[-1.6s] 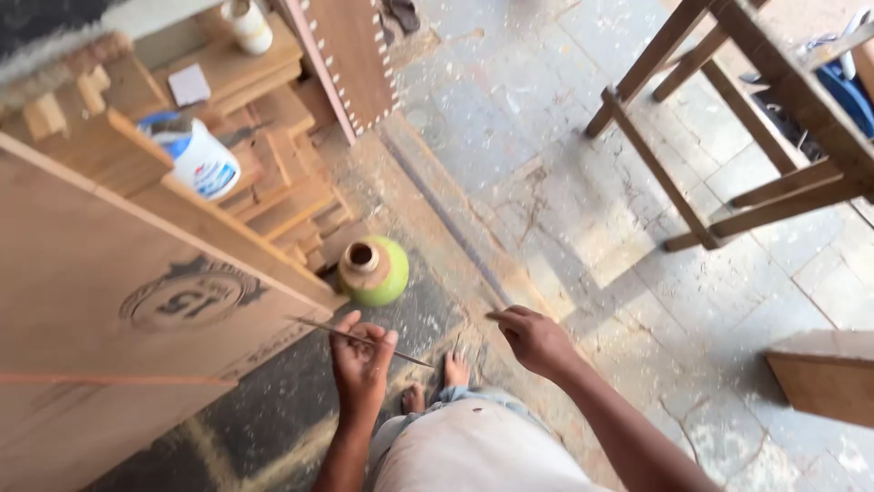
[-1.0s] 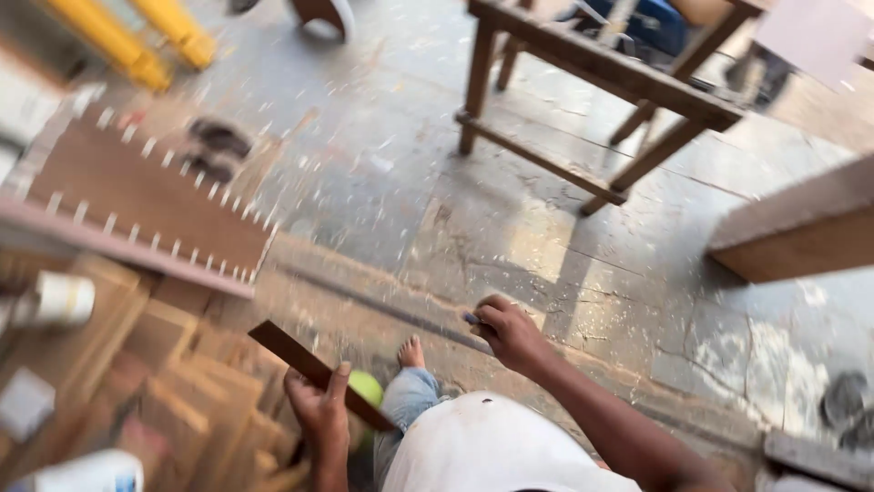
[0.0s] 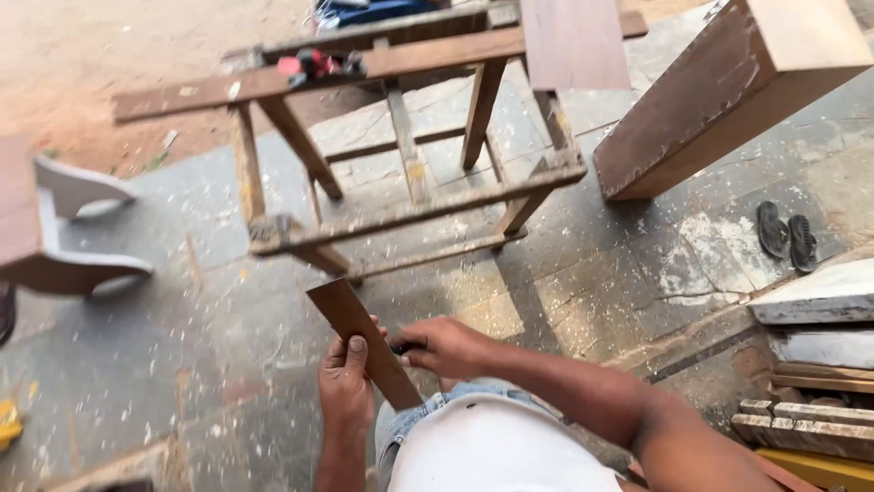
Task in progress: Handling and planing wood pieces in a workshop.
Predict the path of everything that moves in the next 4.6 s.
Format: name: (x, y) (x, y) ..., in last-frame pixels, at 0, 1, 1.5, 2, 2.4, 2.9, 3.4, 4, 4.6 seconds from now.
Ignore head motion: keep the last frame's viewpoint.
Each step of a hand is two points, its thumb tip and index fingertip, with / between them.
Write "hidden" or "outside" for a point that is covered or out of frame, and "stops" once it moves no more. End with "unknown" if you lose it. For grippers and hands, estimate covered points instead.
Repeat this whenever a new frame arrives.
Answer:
narrow wood-grain laminate strip: (366, 346) (412, 149) (432, 133) (401, 132) (346, 217) (331, 347) (380, 365) (426, 360) (459, 450)
dark pen: (400, 348) (414, 153) (439, 139) hidden hidden hidden hidden hidden hidden
square wood-grain panel: (575, 38) (575, 38) (568, 46) (451, 69) (332, 151) (232, 290) (268, 318) (305, 327) (337, 483)
red and black hand plane: (321, 66) (321, 66) (321, 66) (321, 66) (321, 66) (321, 66) (336, 81) (356, 165) (340, 179)
long wooden plank: (382, 64) (382, 64) (382, 64) (382, 64) (382, 64) (403, 56) (415, 68) (429, 137) (372, 170)
left hand: (356, 340)/(363, 322) (405, 137)/(409, 137) (425, 120)/(427, 124) (392, 111)/(390, 110) (306, 181)/(305, 181) (243, 342)/(238, 343) (281, 363)/(277, 369) (327, 369)/(320, 373) outside
right hand: (405, 363)/(400, 354) (597, 104)/(615, 93) (623, 84)/(623, 86) (534, 93)/(532, 91) (423, 134)/(421, 137) (355, 82)/(353, 33) (372, 98)/(369, 65) (396, 179)/(385, 143) (327, 241)/(292, 212)

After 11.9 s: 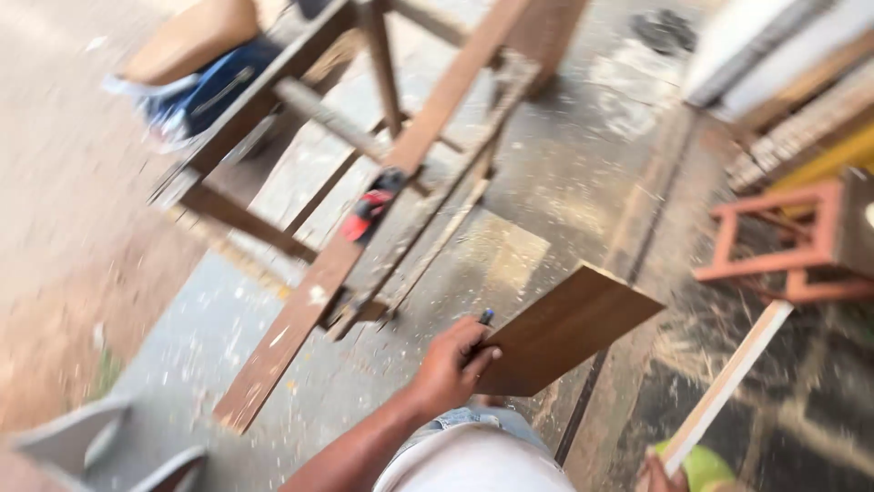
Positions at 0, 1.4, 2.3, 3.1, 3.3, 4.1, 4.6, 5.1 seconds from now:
narrow wood-grain laminate strip: hidden (129, 357) (227, 261) (271, 260) (261, 241) (211, 222) (197, 202) (191, 196)
dark pen: (482, 324) hidden hidden hidden hidden (180, 196) hidden hidden
square wood-grain panel: (563, 332) (150, 235) (309, 206) (361, 208) (348, 209) (357, 208) stops
red and black hand plane: (374, 205) (374, 205) (427, 234) (406, 233) (399, 238) (399, 247) (415, 248) (412, 243)
thin white wooden batten: (724, 390) (37, 271) (236, 189) (284, 192) (272, 192) (293, 184) stops
left hand: (494, 353)/(484, 349) (103, 295)/(91, 296) (250, 202)/(252, 194) (293, 196)/(293, 192) (279, 196)/(274, 194) (193, 191)/(206, 198) (177, 183)/(142, 164) outside
right hand: (654, 459)/(658, 462) (276, 242)/(296, 226) (426, 234)/(437, 213) (399, 233)/(404, 226) (393, 239)/(396, 230) (394, 246)/(396, 238) (411, 249)/(414, 237) (409, 242)/(411, 232)

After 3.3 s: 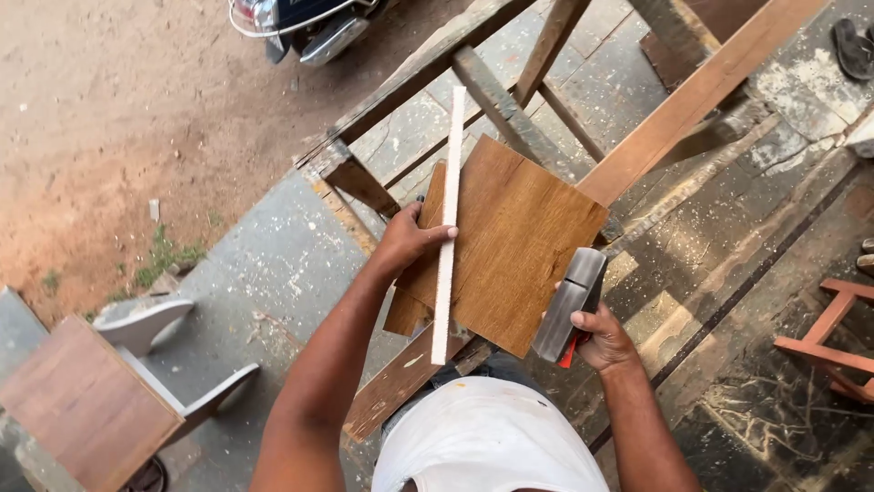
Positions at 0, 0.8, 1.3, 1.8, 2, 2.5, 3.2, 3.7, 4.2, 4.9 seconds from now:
narrow wood-grain laminate strip: (415, 267) (345, 209) (338, 188) stops
square wood-grain panel: (508, 243) (520, 245) (520, 245) (520, 245) (520, 245) (520, 245) (555, 257) (638, 311) (640, 302) (537, 208)
red and black hand plane: (572, 306) (564, 310) (580, 315) (586, 316) (594, 315) (608, 314) (603, 328) (665, 390) (667, 387) (616, 294)
thin white wooden batten: (449, 225) (475, 223) (475, 223) (475, 223) (475, 223) (475, 223) (504, 233) (554, 213) (577, 211) (648, 146)
left hand: (456, 232)/(437, 213) (335, 173)/(343, 180) (322, 163)/(288, 133) (311, 311)/(296, 241) (308, 464)/(283, 355) (426, 388)/(393, 299) (538, 258)/(508, 207) (548, 237)/(547, 211) (570, 232)/(568, 206) (481, 180)/(485, 165)
right hand: (577, 317)/(563, 287) (569, 319)/(555, 290) (586, 327)/(575, 294) (596, 327)/(579, 294) (603, 329)/(583, 295) (618, 327)/(601, 289) (615, 342)/(595, 304) (671, 401)/(666, 369) (675, 398)/(669, 369) (627, 306)/(607, 275)

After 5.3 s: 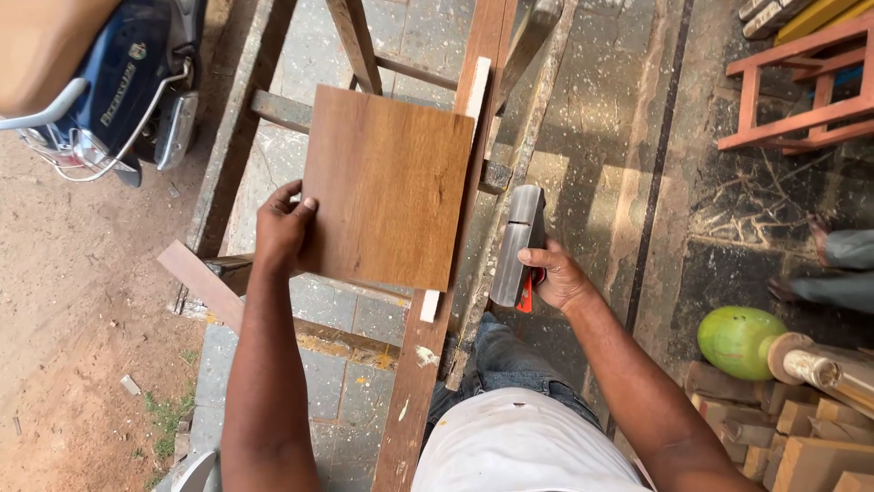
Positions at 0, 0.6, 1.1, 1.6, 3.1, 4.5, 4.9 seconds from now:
red and black hand plane: (519, 247) (463, 254) (454, 253) (459, 257) (465, 223) (470, 192) (480, 175)
left hand: (314, 201)/(306, 184) (322, 189)/(314, 173) (330, 183)/(305, 160) (430, 232)/(459, 180) (436, 269)/(458, 180) (439, 249)/(463, 179) (441, 259)/(462, 182)
right hand: (527, 254)/(513, 233) (466, 292)/(465, 231) (465, 293)/(460, 238) (471, 297)/(464, 238) (453, 231)/(485, 197) (461, 203)/(484, 174) (471, 180)/(494, 153)

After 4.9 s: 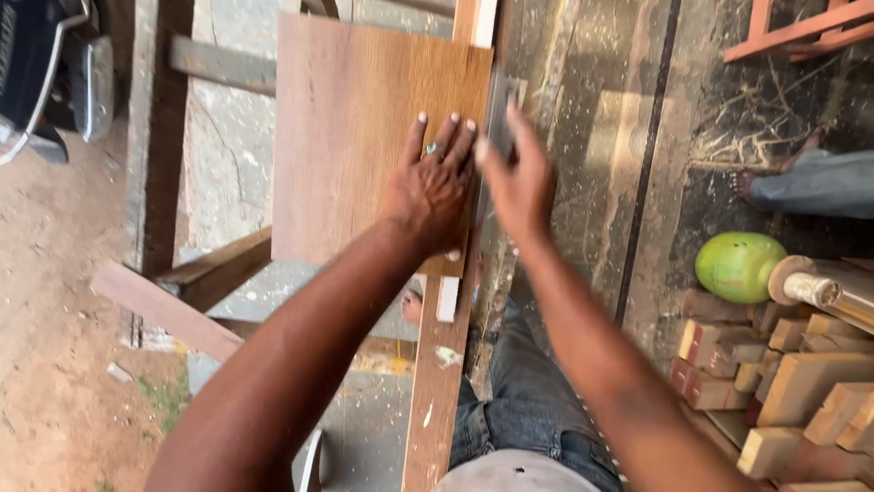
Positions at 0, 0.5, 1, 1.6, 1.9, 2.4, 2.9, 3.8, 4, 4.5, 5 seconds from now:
square wood-grain panel: (380, 145) (380, 142) (378, 143) (375, 144) (373, 142) (376, 142) (376, 153) (393, 159) (393, 170) (397, 375) (397, 416)
red and black hand plane: (503, 137) (502, 118) (477, 287) (511, 52) (515, 46) (540, 87) (534, 138) stops
left hand: (461, 251)/(479, 148) (459, 249)/(477, 151) (468, 241)/(477, 147) (449, 260)/(478, 146) (451, 247)/(477, 143) (459, 259)/(479, 145) (465, 251)/(479, 149) (456, 224)/(440, 149) (385, 229)/(328, 184) (302, 438)/(307, 400) (288, 482)/(301, 439)
right hand: (489, 143)/(518, 104) (488, 122)/(517, 78) (463, 296)/(483, 259) (501, 39)/outside (503, 40)/outside (529, 71)/(563, 16) (521, 147)/(542, 88) (452, 239)/(469, 225) (453, 245)/(460, 238) (558, 347)/(543, 319) (496, 407)/(489, 399)

